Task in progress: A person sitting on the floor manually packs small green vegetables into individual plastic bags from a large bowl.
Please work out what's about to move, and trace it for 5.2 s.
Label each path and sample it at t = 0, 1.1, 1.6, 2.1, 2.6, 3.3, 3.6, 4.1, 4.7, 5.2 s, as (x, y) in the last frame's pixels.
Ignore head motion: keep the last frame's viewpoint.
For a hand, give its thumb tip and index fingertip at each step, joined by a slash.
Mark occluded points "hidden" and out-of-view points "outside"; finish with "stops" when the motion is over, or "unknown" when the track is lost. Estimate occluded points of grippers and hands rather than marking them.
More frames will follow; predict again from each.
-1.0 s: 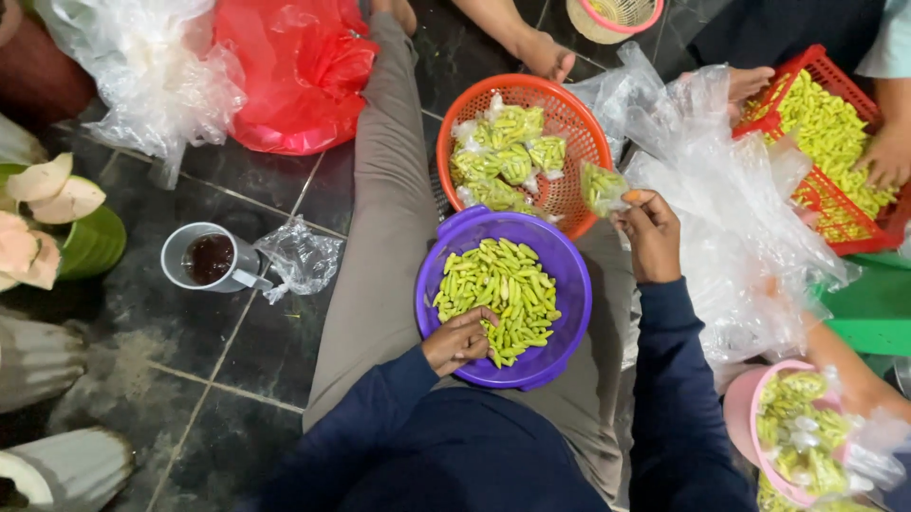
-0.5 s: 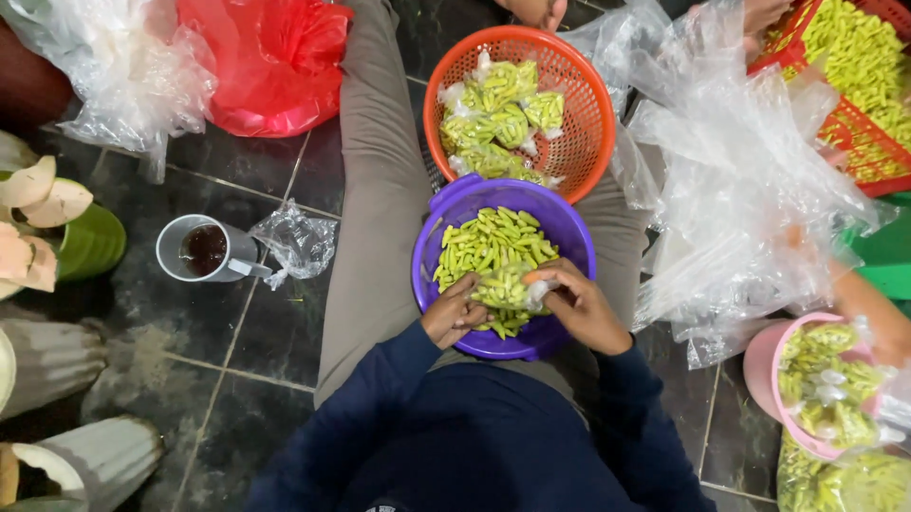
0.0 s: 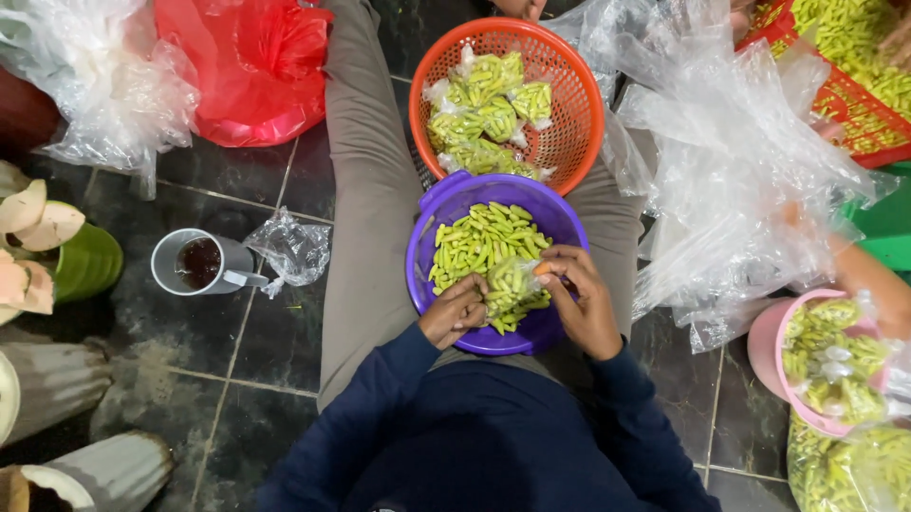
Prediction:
small clear plastic bag of green vegetables: (514, 286) (490, 308) (501, 324) (478, 313) (515, 312) (519, 279) (510, 278) (503, 284) (508, 283) (591, 266)
left hand: (480, 297)/(486, 290) (477, 307)/(489, 266) (473, 315)/(489, 308) (445, 298)/(457, 311) (452, 307)/(455, 290) (457, 283)/(432, 310) (461, 287)/(441, 309) (459, 284)/(458, 284) (465, 286)/(463, 284) (468, 287)/(451, 305)
right hand: (541, 275)/(535, 270) (499, 305)/(492, 292) (518, 324)/(508, 317) (497, 348)/(490, 275) (552, 346)/(548, 298) (571, 288)/(576, 268) (568, 286)/(574, 269) (544, 288)/(544, 267) (556, 289)/(563, 285) (654, 271)/(672, 264)

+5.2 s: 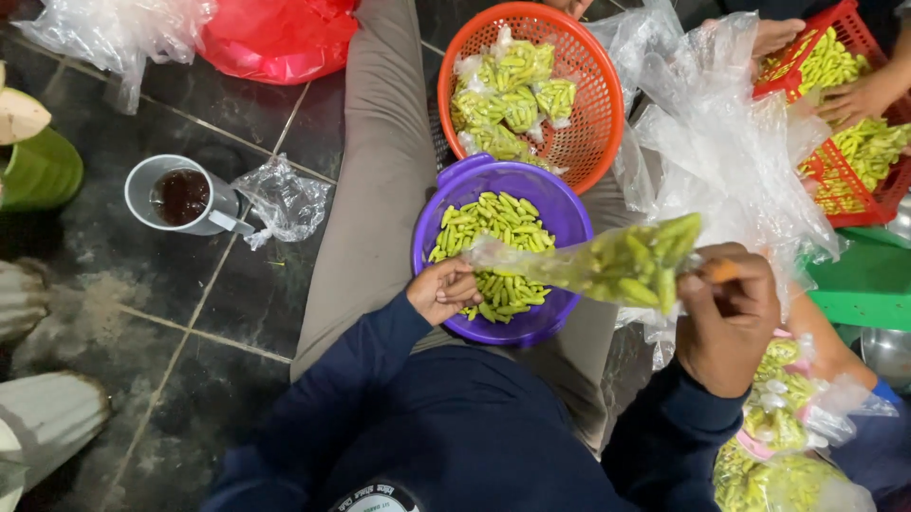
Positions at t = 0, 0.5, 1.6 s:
small clear plastic bag of green vegetables: (605, 265) (599, 242) (809, 116)
left hand: (465, 265)/(447, 280) (469, 276)/(484, 229) (471, 274)/(487, 227)
right hand: (675, 278)/(697, 275) (677, 260)/(696, 247) (854, 191)/(882, 180)

